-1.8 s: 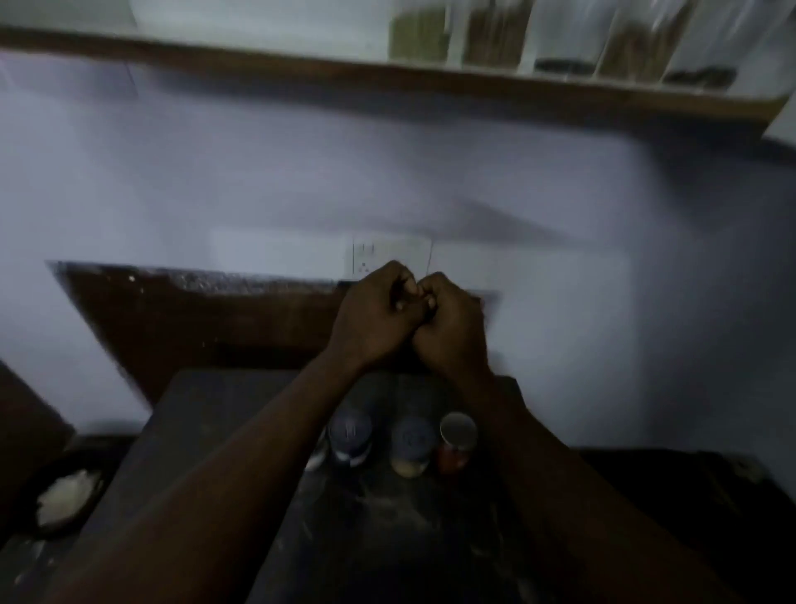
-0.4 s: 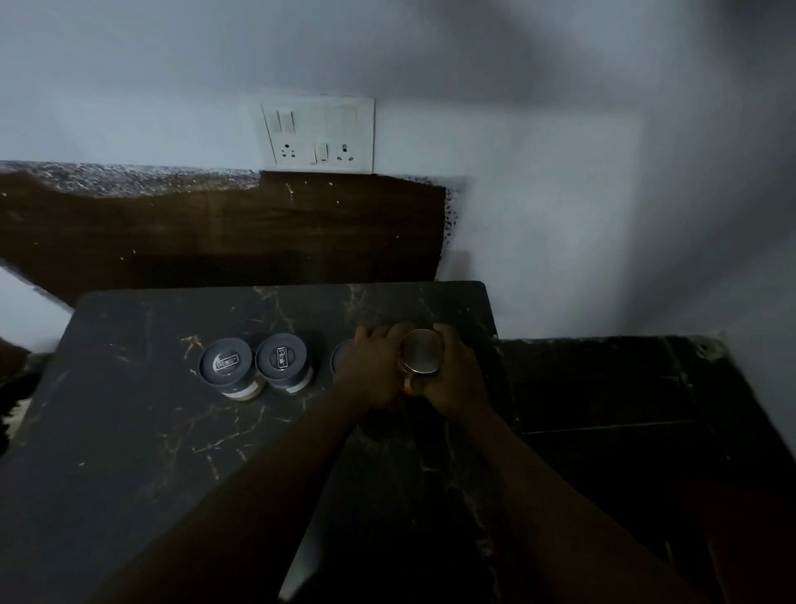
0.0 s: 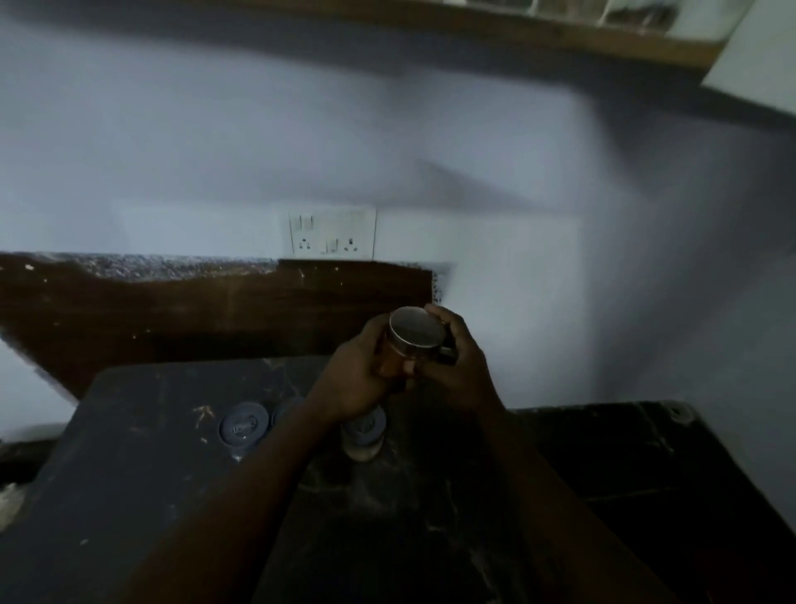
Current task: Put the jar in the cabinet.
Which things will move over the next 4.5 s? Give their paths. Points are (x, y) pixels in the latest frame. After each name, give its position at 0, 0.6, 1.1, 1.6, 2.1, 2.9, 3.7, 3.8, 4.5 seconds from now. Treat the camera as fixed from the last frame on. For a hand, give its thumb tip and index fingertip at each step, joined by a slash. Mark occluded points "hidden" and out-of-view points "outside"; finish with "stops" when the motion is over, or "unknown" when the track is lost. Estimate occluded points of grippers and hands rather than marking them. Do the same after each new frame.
steel-lidded jar of orange powder: (409, 342) outside outside outside outside outside stops
grey-lidded jar of tan powder: (363, 435) (363, 435) (363, 435) (363, 435) (363, 435) (363, 435) (346, 417) (355, 417) (326, 359)
left hand: (413, 381)/(400, 319) outside outside outside outside (216, 148)/(212, 142) (343, 422)/(339, 398) (354, 426)/(347, 390) (329, 358)/(317, 336)
right hand: (409, 363)/(433, 311) (222, 77)/outside outside outside outside (215, 170)/(209, 165) (321, 445)/(355, 393) (332, 439)/(367, 392) (315, 371)/(346, 342)

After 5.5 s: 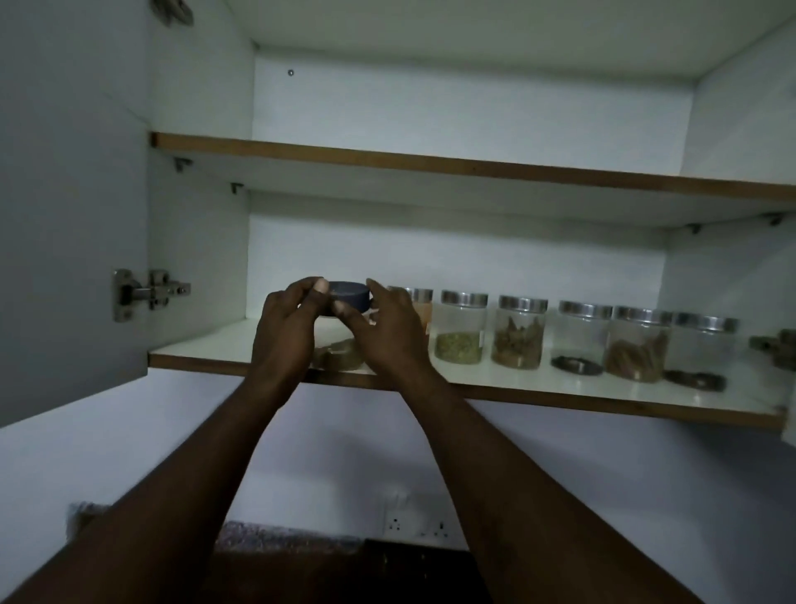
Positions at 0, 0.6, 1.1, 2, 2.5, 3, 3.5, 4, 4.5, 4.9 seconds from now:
grey-lidded jar of tan powder: (342, 325) (345, 315) (347, 315) hidden hidden hidden (356, 315) stops
grey-lidded jar of dark spice: hidden hidden hidden outside outside outside (300, 597) (269, 304) (289, 317) (285, 312)
left hand: (318, 278)/(325, 273) (344, 308)/(320, 280) (340, 330)/(308, 292) outside outside outside outside/(288, 541) (272, 294)/(236, 246) (298, 308)/(267, 269) (279, 322)/(232, 286)
right hand: (336, 303)/(368, 279) (359, 333)/(367, 325) (357, 333)/(364, 329) outside outside outside outside/(350, 545) (251, 339)/(297, 272) (279, 353)/(297, 337) (283, 356)/(293, 342)

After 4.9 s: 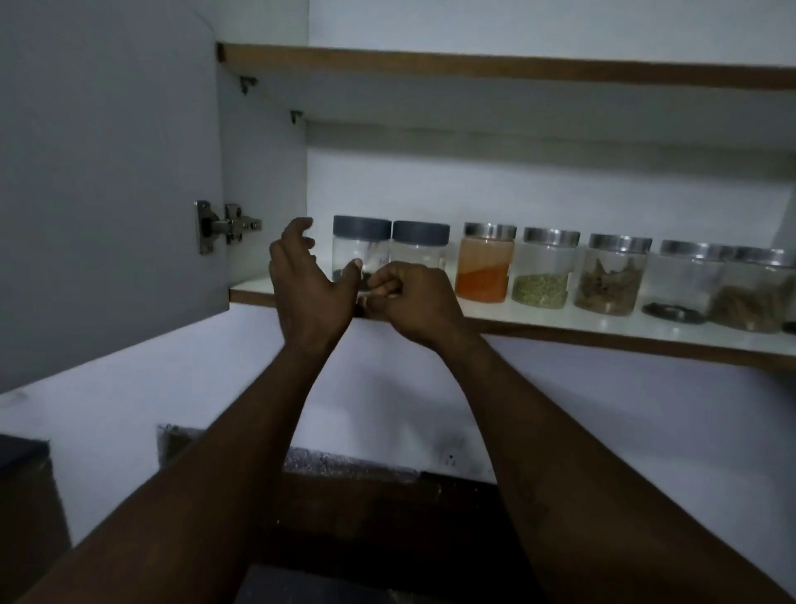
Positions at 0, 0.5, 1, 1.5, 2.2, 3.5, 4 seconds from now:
grey-lidded jar of brown powder: outside outside outside outside (287, 382) (293, 248) (293, 246)
left hand: (359, 263)/(311, 224) (397, 571)/(393, 562) outside outside (282, 381)/(242, 325) (301, 259)/(253, 223) (312, 297)/(300, 271)
right hand: (364, 299)/(372, 285) (404, 582)/(401, 578) outside outside (298, 384)/(331, 333) (297, 270)/(317, 251) (344, 306)/(356, 295)

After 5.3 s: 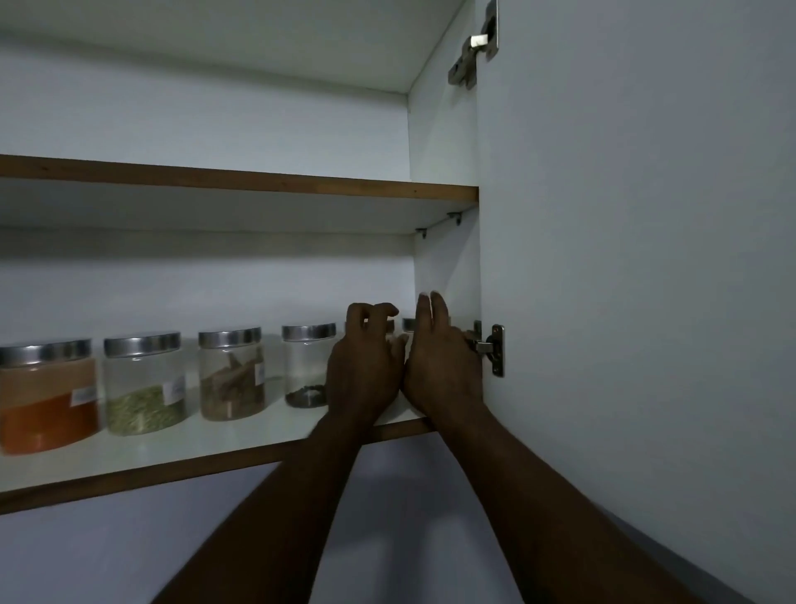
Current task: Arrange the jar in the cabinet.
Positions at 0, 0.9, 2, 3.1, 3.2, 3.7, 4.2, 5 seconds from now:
steel-lidded cinnamon stick jar: (389, 339) (389, 339) (382, 356) stops
steel-lidded cloves jar: (409, 328) (429, 356) stops
left hand: (400, 339)/(393, 314) (396, 345)/(368, 317) (386, 351)/(368, 314) (386, 351)/(361, 326) (383, 352)/(366, 327) (401, 375)/(365, 330) (399, 372)/(366, 328) (386, 386)/(341, 348)
right hand: (408, 349)/(430, 294) (411, 317)/(427, 313) (411, 301)/(423, 302) (420, 314)/(423, 320) (421, 313)/(422, 319) (414, 307)/(419, 308) (413, 311)/(420, 308) (415, 296)/(424, 298)

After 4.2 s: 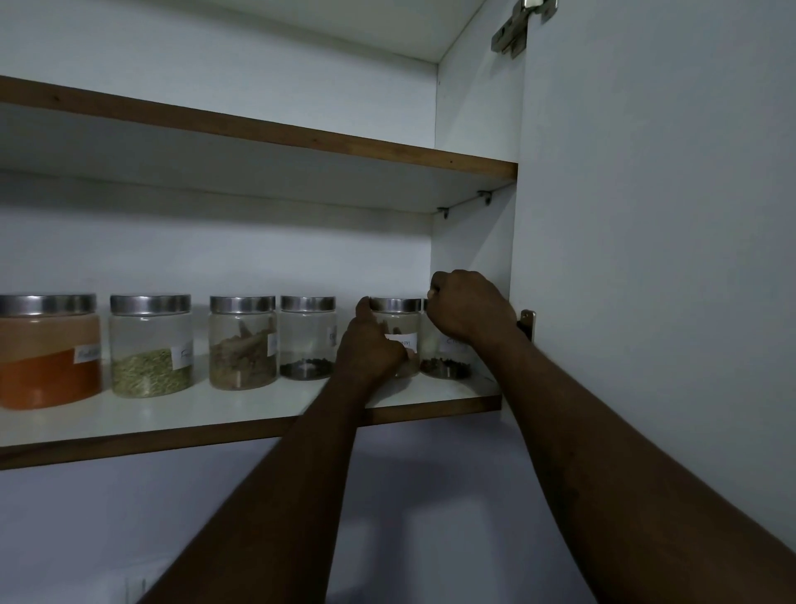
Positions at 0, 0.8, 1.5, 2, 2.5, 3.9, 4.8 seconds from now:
steel-lidded black pepper jar: (307, 338) (307, 338) (297, 331) (311, 336) (312, 336) (332, 337) (335, 335)
left hand: (414, 354)/(381, 306) (400, 367)/(355, 326) (309, 378)/(279, 357) (336, 365)/(286, 342) (329, 366)/(286, 348) (322, 363)/(304, 343) (235, 366)/(233, 370)
right hand: (433, 292)/(438, 290) (437, 276)/(445, 279) (302, 340)/(324, 287) (327, 336)/(332, 289) (342, 349)/(345, 353) (358, 371)/(367, 376) (347, 378)/(353, 386)

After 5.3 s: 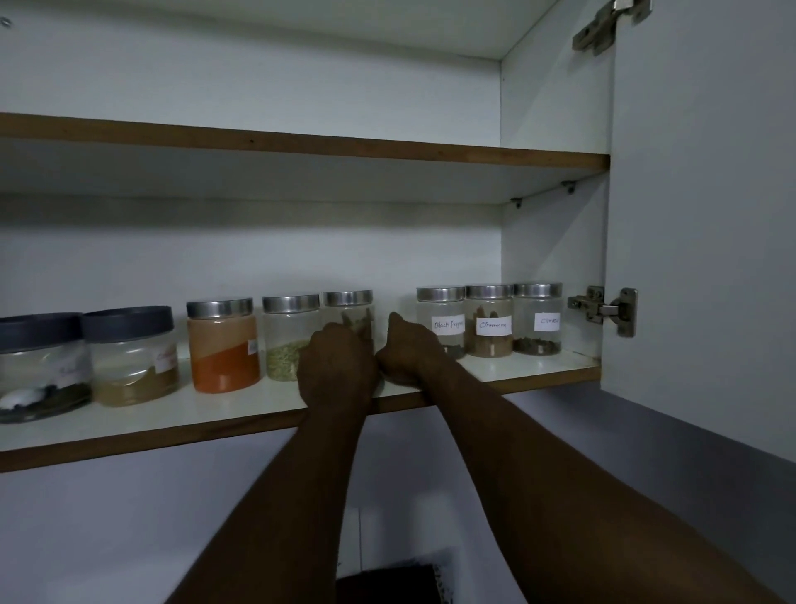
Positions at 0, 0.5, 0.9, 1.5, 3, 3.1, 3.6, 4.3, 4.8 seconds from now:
steel-lidded jar of green fennel: (291, 336) (291, 336) (291, 336) (291, 336) (289, 339) (289, 338) (297, 338) (328, 334) (343, 332)
steel-lidded jar of bark pieces: (350, 325) (359, 328) (371, 328) (382, 327) (391, 325) stops
left hand: (355, 346)/(344, 349) (375, 343)/(338, 341) (383, 348)/(340, 336) (387, 344)/(361, 340) (279, 378)/(264, 376) (284, 377)/(268, 375) (311, 382)/(279, 376) (324, 370)/(293, 351) (334, 364)/(308, 350)
right hand: (369, 359)/(391, 331) (385, 358)/(391, 321) (381, 352)/(400, 311) (385, 344)/(408, 320) (315, 376)/(330, 342) (311, 376)/(333, 328) (312, 368)/(345, 315) (327, 358)/(354, 338) (338, 357)/(368, 326)

